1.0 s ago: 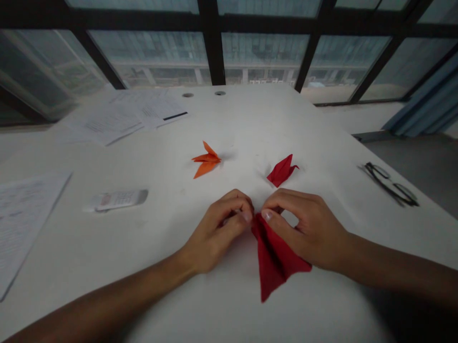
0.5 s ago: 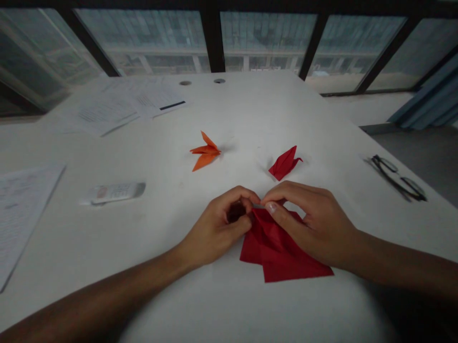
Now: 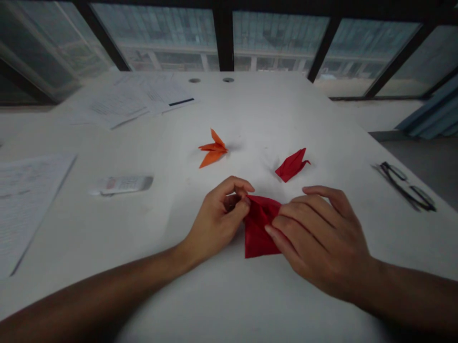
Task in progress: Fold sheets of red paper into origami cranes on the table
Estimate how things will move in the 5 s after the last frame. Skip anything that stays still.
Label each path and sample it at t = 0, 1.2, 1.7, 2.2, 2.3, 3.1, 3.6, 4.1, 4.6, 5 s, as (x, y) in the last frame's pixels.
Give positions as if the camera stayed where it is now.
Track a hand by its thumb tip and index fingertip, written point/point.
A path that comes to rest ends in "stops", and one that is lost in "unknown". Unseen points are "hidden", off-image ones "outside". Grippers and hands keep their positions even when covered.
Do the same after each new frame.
red origami paper sheet: (262, 227) (282, 217) (285, 204) (292, 175) (294, 179) (296, 182) (293, 195) (282, 220) (272, 214) (279, 207)
left hand: (250, 201)/(254, 198) (263, 204)/(261, 203) (264, 203)/(256, 203) (246, 198)/(244, 199) (249, 201)/(250, 204) (261, 204)/(256, 202) (266, 223)/(262, 200) (264, 220)/(265, 216) (250, 189)/(246, 195) (248, 184)/(254, 174)
right hand: (274, 233)/(277, 232) (292, 206)/(290, 210) unknown

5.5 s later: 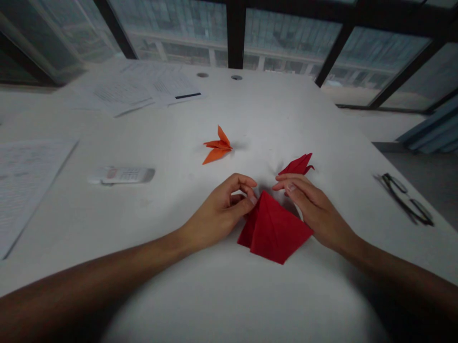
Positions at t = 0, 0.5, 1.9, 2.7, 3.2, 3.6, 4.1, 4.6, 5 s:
red origami paper sheet: (275, 229) (266, 228) (261, 203) (260, 192) (264, 187) (264, 187) (259, 181) (256, 168) (255, 166)
left hand: (259, 197)/(256, 189) (260, 199)/(256, 190) (253, 196)/(245, 194) (251, 203)/(253, 174) (245, 179)/(249, 184) (256, 196)/(251, 183) (243, 182)/(240, 165) (231, 170)/(228, 164) (228, 161)/(228, 163)
right hand: (285, 187)/(273, 192) (276, 219)/(264, 213) (275, 196)/(274, 189) (275, 197)/(272, 180) (280, 187)/(278, 195) (282, 187)/(280, 182) (273, 200)/(280, 187) (288, 183)/(297, 160) (283, 183)/(281, 183)

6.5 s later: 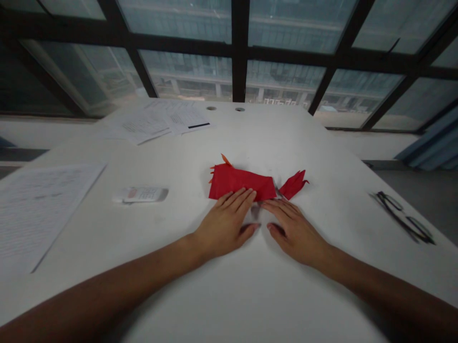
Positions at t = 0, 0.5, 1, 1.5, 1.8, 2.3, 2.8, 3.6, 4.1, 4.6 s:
red origami paper sheet: (242, 183) (249, 210) (253, 210) (248, 215) (251, 211) (257, 194) (263, 202) (260, 217) (257, 215) (258, 221)
left hand: (255, 224)/(257, 194) (252, 229)/(261, 229) (254, 223)/(260, 210) (250, 224)/(257, 204) (261, 231)/(254, 223) (239, 195)/(250, 194) (242, 205)/(248, 195) (254, 227)/(259, 220) (253, 220)/(246, 189) (255, 210)/(241, 181)
right hand: (272, 224)/(260, 206) (277, 224)/(268, 202) (264, 239)/(255, 225) (267, 236)/(256, 224) (274, 230)/(256, 224) (283, 212)/(282, 191) (278, 215)/(276, 205) (271, 222)/(265, 218) (269, 228)/(263, 222) (273, 219)/(274, 217)

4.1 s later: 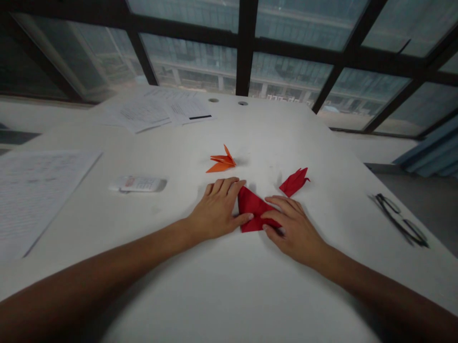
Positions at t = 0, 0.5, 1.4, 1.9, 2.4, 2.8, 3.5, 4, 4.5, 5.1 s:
red origami paper sheet: (255, 212) (257, 217) (258, 208) (259, 203) (257, 205) (264, 219) (255, 220) (258, 212) (259, 217) (258, 221)
left hand: (252, 216)/(246, 185) (254, 206)/(241, 176) (254, 200)/(243, 184) (266, 210)/(257, 205) (259, 204)/(258, 204) (254, 216)/(258, 207) (247, 207)/(250, 190) (235, 206)/(254, 200) (249, 221)/(254, 213) (252, 227)/(252, 207)
right hand: (267, 225)/(261, 218) (271, 216)/(273, 214) (270, 213)/(256, 215) (265, 216)/(251, 209) (266, 214)/(254, 212) (269, 215)/(269, 222) (275, 213)/(267, 203) (283, 208)/(270, 201) (278, 216)/(269, 212) (269, 219)/(262, 204)

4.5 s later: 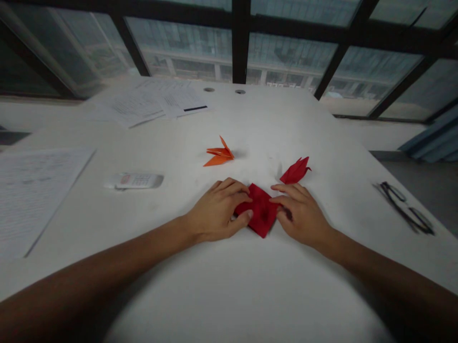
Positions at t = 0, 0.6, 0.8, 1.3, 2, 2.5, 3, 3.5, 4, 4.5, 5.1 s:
red origami paper sheet: (259, 210) (259, 214) (258, 214) (259, 215) (257, 214) (256, 218) (259, 220) (258, 217) stops
left hand: (249, 214)/(254, 205) (252, 219)/(251, 200) (253, 220)/(257, 196) (252, 219)/(261, 198) (248, 211)/(261, 197) (250, 215)/(261, 205) (254, 231)/(266, 206) (237, 217)/(261, 206) (239, 222)/(261, 208) (251, 208)/(255, 208) (247, 210)/(255, 207)
right hand: (279, 208)/(270, 204) (269, 212)/(262, 196) (270, 211)/(264, 198) (274, 203)/(275, 202) (284, 207)/(265, 205) (272, 213)/(262, 212) (266, 219)/(262, 209) (266, 217)/(261, 218) (263, 227)/(261, 220) (262, 228)/(261, 221) (260, 236)/(265, 227)

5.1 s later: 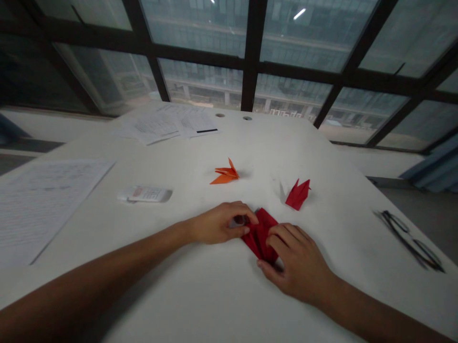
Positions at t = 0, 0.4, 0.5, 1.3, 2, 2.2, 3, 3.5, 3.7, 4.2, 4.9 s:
left hand: (251, 230)/(258, 227) (256, 234)/(257, 230) (254, 245)/(260, 229) (255, 226)/(258, 224) (251, 226)/(260, 225) (247, 225)/(260, 224) (245, 219)/(254, 209) (249, 225)/(255, 209) (249, 226)/(256, 208) (250, 226)/(258, 208) (252, 228)/(261, 213)
right hand: (262, 260)/(267, 250) (266, 256)/(268, 253) (268, 254)/(268, 253) (260, 259)/(256, 249) (258, 267)/(250, 246) (258, 267)/(249, 245) (260, 266)/(249, 244) (260, 265)/(252, 248) (260, 263)/(252, 249) (272, 243)/(264, 235) (269, 241)/(267, 224)

